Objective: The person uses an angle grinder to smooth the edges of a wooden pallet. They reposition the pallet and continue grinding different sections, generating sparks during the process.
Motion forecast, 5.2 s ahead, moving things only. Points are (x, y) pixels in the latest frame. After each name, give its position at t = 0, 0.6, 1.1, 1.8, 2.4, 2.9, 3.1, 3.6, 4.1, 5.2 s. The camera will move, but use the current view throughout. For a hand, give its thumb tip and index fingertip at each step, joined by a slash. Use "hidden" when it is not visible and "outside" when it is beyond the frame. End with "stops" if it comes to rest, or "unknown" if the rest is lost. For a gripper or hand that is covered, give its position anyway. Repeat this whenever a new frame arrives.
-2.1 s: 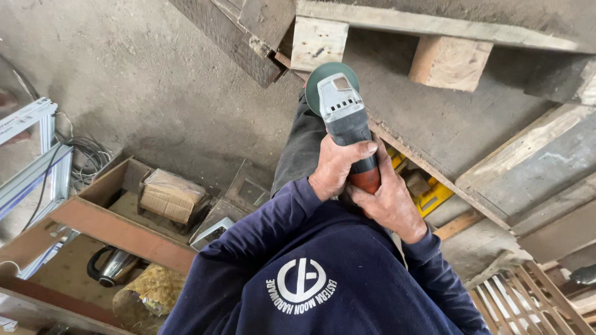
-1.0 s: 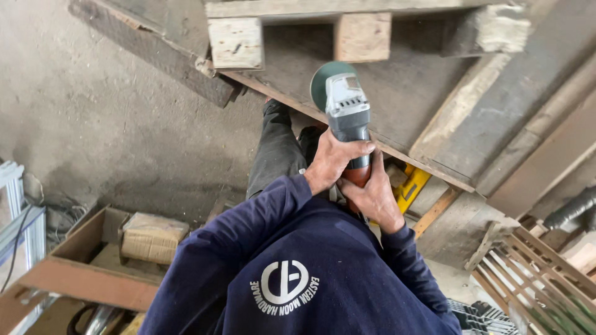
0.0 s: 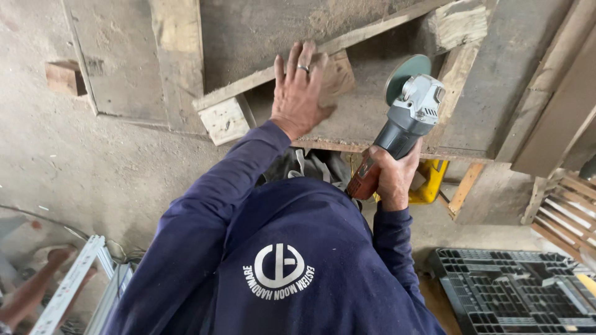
angle grinder with green disc: (402, 128) (398, 129) (427, 128) (485, 97) (470, 75) (476, 72) (480, 74) (502, 58) (514, 51) (527, 54)
wooden pallet plank with three blocks: (326, 58) (304, 64) (308, 54) (308, 54) (308, 54) (308, 54) (308, 54) (308, 54) (308, 54) (358, 20)
left hand: (332, 107)/(320, 54) (348, 64)/(333, 27) (347, 186)/(365, 146) (416, 172)/(421, 130) (494, 93)/(481, 88) (504, 86)/(495, 83) (509, 87)/(500, 83) (536, 68)/(508, 63) (493, 72)/(500, 41) unknown
right hand: (377, 148)/(398, 126) (368, 146)/(393, 129) (405, 136)/(416, 126) (467, 111)/(485, 95) (462, 101)/(498, 68) (465, 92)/(504, 59) (468, 93)/(507, 61) (485, 76)/(523, 55) (496, 61)/(526, 47) (398, 62)/(412, 6)

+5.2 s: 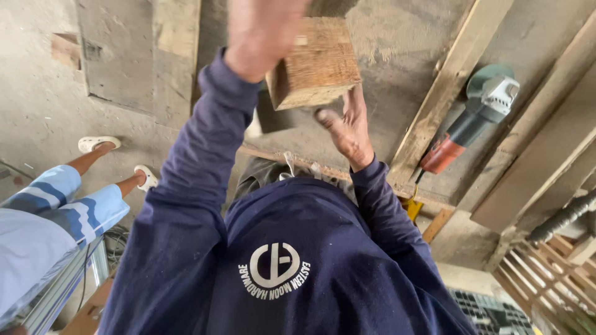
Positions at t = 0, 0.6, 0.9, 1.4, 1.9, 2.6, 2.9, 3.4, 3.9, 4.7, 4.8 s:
wooden pallet plank with three blocks: (303, 61) (273, 81) (267, 78) (261, 87) (259, 96) (262, 93) (257, 94) (264, 91) (252, 94) (253, 91) (250, 89)
right hand: (318, 117)/(345, 63) (297, 113)/(286, 89) (293, 112)/(291, 85) (320, 80)/(306, 59) (349, 77)/(337, 66) (354, 72)/(343, 62) (347, 70)/(336, 60) (355, 61)/(341, 54) (349, 63)/(338, 56) (340, 57)/(324, 52) (338, 56)/(322, 49)

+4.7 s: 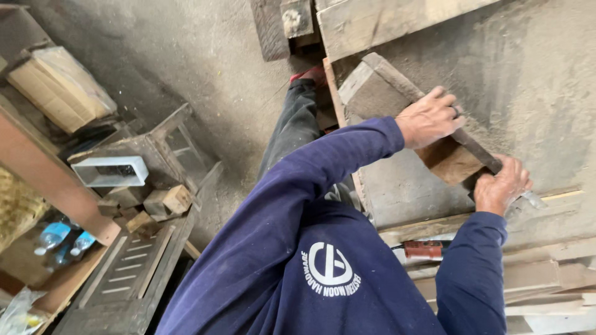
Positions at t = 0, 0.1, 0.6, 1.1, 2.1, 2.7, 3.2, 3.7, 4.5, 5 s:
angle grinder with green disc: (430, 249) (430, 249) (430, 249) (430, 249) (497, 214) (488, 234) (517, 224) (549, 224) (469, 203) (469, 202)
wooden pallet plank with three blocks: (456, 145) (458, 143) (417, 148) (371, 118) (422, 105) (479, 96) (517, 91) stops
left hand: (448, 126)/(456, 120) (446, 123)/(455, 117) (401, 139)/(416, 129) (365, 154)/(369, 138) (472, 198)/(522, 180) (476, 222)/(511, 214) (459, 261)/(501, 216) (462, 223)/(524, 221) (494, 238)/(483, 227) (507, 239)/(493, 230)
right hand: (493, 177)/(491, 162) (495, 176)/(493, 160) (453, 173)/(459, 157) (444, 139)/(441, 128) (472, 217)/(483, 219) (470, 232)/(475, 234) (492, 237)/(502, 227) (528, 219)/(534, 217) (470, 222)/(486, 227) (479, 221)/(493, 227)

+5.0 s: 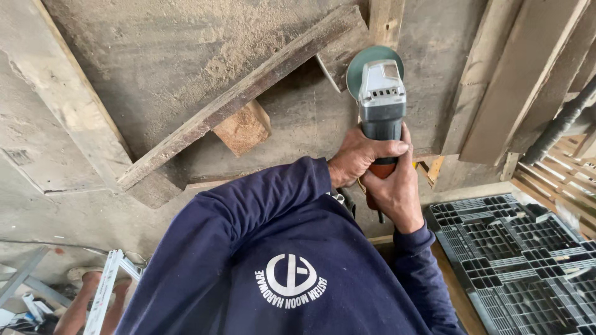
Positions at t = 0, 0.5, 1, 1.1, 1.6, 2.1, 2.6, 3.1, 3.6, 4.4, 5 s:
angle grinder with green disc: (382, 116) (383, 115) (388, 117) (389, 102) (381, 103) (378, 104) (386, 95) (382, 97) (387, 93) stops
left hand: (401, 149)/(401, 137) (405, 141)/(402, 128) (410, 141)/(408, 127) (409, 133)/(407, 122) (404, 131)/(405, 117) (404, 128)/(403, 112) (411, 120)/(410, 102) (408, 122)/(409, 106) (413, 119)/(413, 102) stops
right hand: (363, 169)/(406, 126) (366, 168)/(406, 117) (370, 166)/(411, 112) (373, 163)/(413, 110) (369, 159)/(414, 101) (370, 158)/(410, 99) (375, 147)/(420, 90) (375, 152)/(415, 91) (379, 147)/(420, 88) (381, 145)/(425, 85) (379, 151)/(422, 89)

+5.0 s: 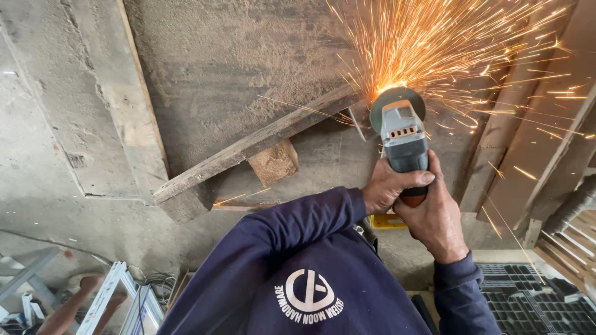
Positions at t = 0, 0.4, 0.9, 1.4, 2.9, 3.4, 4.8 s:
angle grinder with green disc: (406, 152) (404, 149) (417, 143) (411, 142) (410, 156) (404, 168) (421, 158)
left hand: (427, 177)/(427, 161) (427, 172)/(427, 157) (439, 167)/(438, 153) (435, 162)/(434, 146) (430, 180)/(431, 168) (427, 189)/(427, 174) (439, 184)/(439, 169)
right hand: (393, 200)/(433, 152) (396, 195)/(434, 146) (406, 189)/(446, 140) (406, 184)/(443, 134) (398, 201)/(437, 156) (397, 206)/(438, 161) (408, 205)/(447, 161)

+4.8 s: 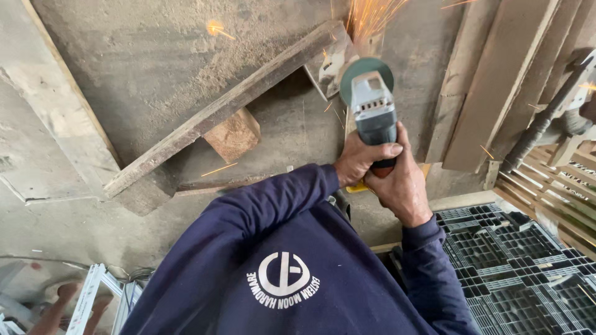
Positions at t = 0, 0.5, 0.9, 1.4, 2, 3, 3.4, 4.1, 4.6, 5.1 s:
angle grinder with green disc: (375, 125) (363, 123) (360, 111) (342, 104) (389, 75) (398, 93) (395, 92) (387, 89) (379, 90) (376, 81)
left hand: (395, 150)/(394, 135) (386, 144)/(386, 129) (387, 127)/(388, 113) (373, 117)/(374, 108) (414, 99)/(411, 83) (428, 113)/(426, 100) (425, 112)/(423, 102) (417, 107)/(416, 97) (408, 108)/(409, 97) (403, 102)/(404, 92)
right hand: (365, 175)/(402, 125) (358, 169)/(392, 115) (362, 154)/(394, 96) (354, 152)/(376, 90) (381, 131)/(418, 70) (395, 146)/(428, 85) (391, 146)/(424, 85) (384, 144)/(418, 83) (378, 141)/(409, 77) (376, 142)/(406, 80)

